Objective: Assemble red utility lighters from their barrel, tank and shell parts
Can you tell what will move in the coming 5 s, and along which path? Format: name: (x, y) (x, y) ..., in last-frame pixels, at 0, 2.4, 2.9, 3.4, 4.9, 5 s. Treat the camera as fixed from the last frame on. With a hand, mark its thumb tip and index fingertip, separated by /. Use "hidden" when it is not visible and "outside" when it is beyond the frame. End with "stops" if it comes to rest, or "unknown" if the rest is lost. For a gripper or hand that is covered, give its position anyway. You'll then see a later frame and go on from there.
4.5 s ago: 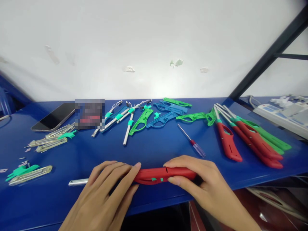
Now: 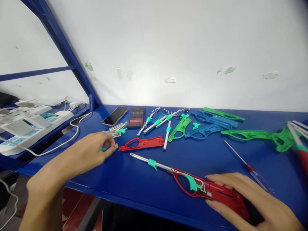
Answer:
clear fuel tank: (112, 147) (177, 177) (206, 177) (233, 176) (233, 174) (234, 172)
left hand: (112, 147)/(110, 149) (180, 158)/(186, 164) (179, 157)/(176, 164) (199, 163)/(185, 174) (194, 156)/(195, 161) (191, 156)/(192, 161)

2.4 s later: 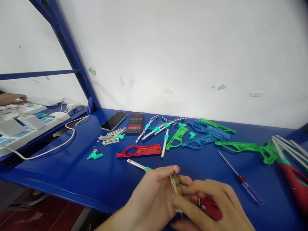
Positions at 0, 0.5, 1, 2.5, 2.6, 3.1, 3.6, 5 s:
red lighter body with metal barrel: (202, 204) (202, 204) (202, 204) (202, 204) (202, 204) (202, 204) (195, 196) (196, 198)
clear fuel tank: (176, 187) (202, 187) (227, 187) (224, 186) (225, 184) (226, 186) (217, 191) (213, 195)
left hand: (178, 167)/(184, 174) (178, 167)/(174, 173) (197, 173)/(183, 184) (192, 166)/(192, 171) (189, 166)/(190, 171) (194, 165)/(184, 168) (198, 171)/(192, 180) (204, 183)/(200, 195)

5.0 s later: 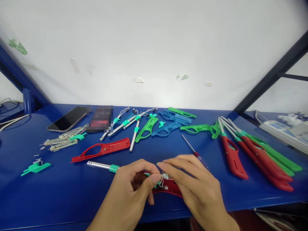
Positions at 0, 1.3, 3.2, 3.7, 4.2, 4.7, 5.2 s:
red lighter body with metal barrel: (159, 184) (159, 182) (172, 188) (186, 196) (172, 188) (159, 180) (156, 182)
clear fuel tank: (171, 178) (196, 168) (189, 185) (189, 185) (188, 184) (183, 178) (178, 175)
left hand: (164, 169)/(162, 181) (153, 173)/(165, 176) (161, 171)/(171, 182) (184, 195)/(178, 201) unknown
right hand: (175, 171)/(159, 167) (192, 169)/(186, 163) (188, 187)/(178, 180) (190, 186)/(179, 184) (188, 186)/(176, 179) (183, 181)/(172, 174) (176, 177)/(169, 172)

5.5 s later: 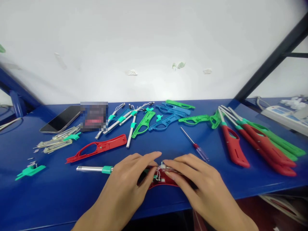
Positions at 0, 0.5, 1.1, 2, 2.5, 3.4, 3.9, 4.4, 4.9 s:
left hand: (153, 164)/(162, 154) (154, 165)/(163, 156) (157, 166)/(166, 159) (155, 166)/(163, 163) (154, 167)/(160, 173) (156, 169)/(160, 176) (156, 169)/(159, 176) (155, 170)/(159, 178) (154, 168)/(162, 173)
right hand: (171, 171)/(162, 167) (171, 171)/(161, 166) (174, 170)/(161, 163) (177, 167)/(162, 162) (179, 169)/(164, 164) (180, 171)/(162, 166) (178, 170)/(164, 165) (179, 170)/(163, 166) (176, 168)/(163, 165)

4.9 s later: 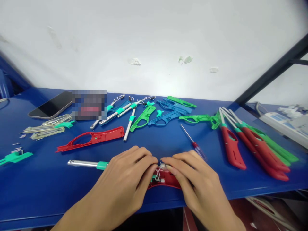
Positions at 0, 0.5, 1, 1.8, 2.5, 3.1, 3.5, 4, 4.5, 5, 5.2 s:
clear fuel tank: (170, 167) (172, 169) (172, 169) (172, 170) (176, 171) (175, 170) (174, 169) (175, 170) stops
left hand: (152, 163)/(159, 169) (152, 184)/(161, 171) (153, 178)/(158, 172) (153, 177)/(159, 172) (156, 181)/(161, 171) (150, 178)/(158, 163) (134, 167)/(144, 166) (128, 171)/(142, 173) (130, 173)/(141, 172) (122, 172)/(141, 171) (116, 177)/(139, 172)
right hand: (175, 166)/(161, 162) (175, 165)/(163, 168) (176, 166)/(162, 166) (174, 171)/(161, 164) (177, 173)/(171, 168) (176, 173)/(170, 179) (177, 171)/(171, 179) (175, 171)/(169, 177) (173, 180)/(164, 168) (166, 188)/(158, 174) (165, 187)/(158, 172)

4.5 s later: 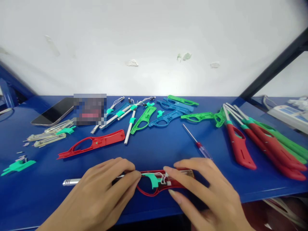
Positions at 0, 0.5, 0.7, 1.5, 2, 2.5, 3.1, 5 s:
red shell cover half: (94, 143) (94, 143) (94, 143) (94, 143) (94, 143) (94, 143) (94, 143) (163, 185)
red lighter body with metal barrel: (157, 181) (156, 181) (156, 181) (157, 181) (159, 179) (159, 179) (160, 179) (151, 187)
left hand: (131, 178)/(142, 176) (123, 177)/(143, 176) (118, 183)/(141, 177) (125, 193)/(145, 185) unknown
right hand: (176, 184)/(167, 172) (169, 194)/(161, 178) (168, 193)/(161, 176) (169, 188)/(160, 171) (184, 174)/(178, 179) (182, 176)/(176, 182) (183, 175)/(178, 181) (191, 191)/(190, 177)

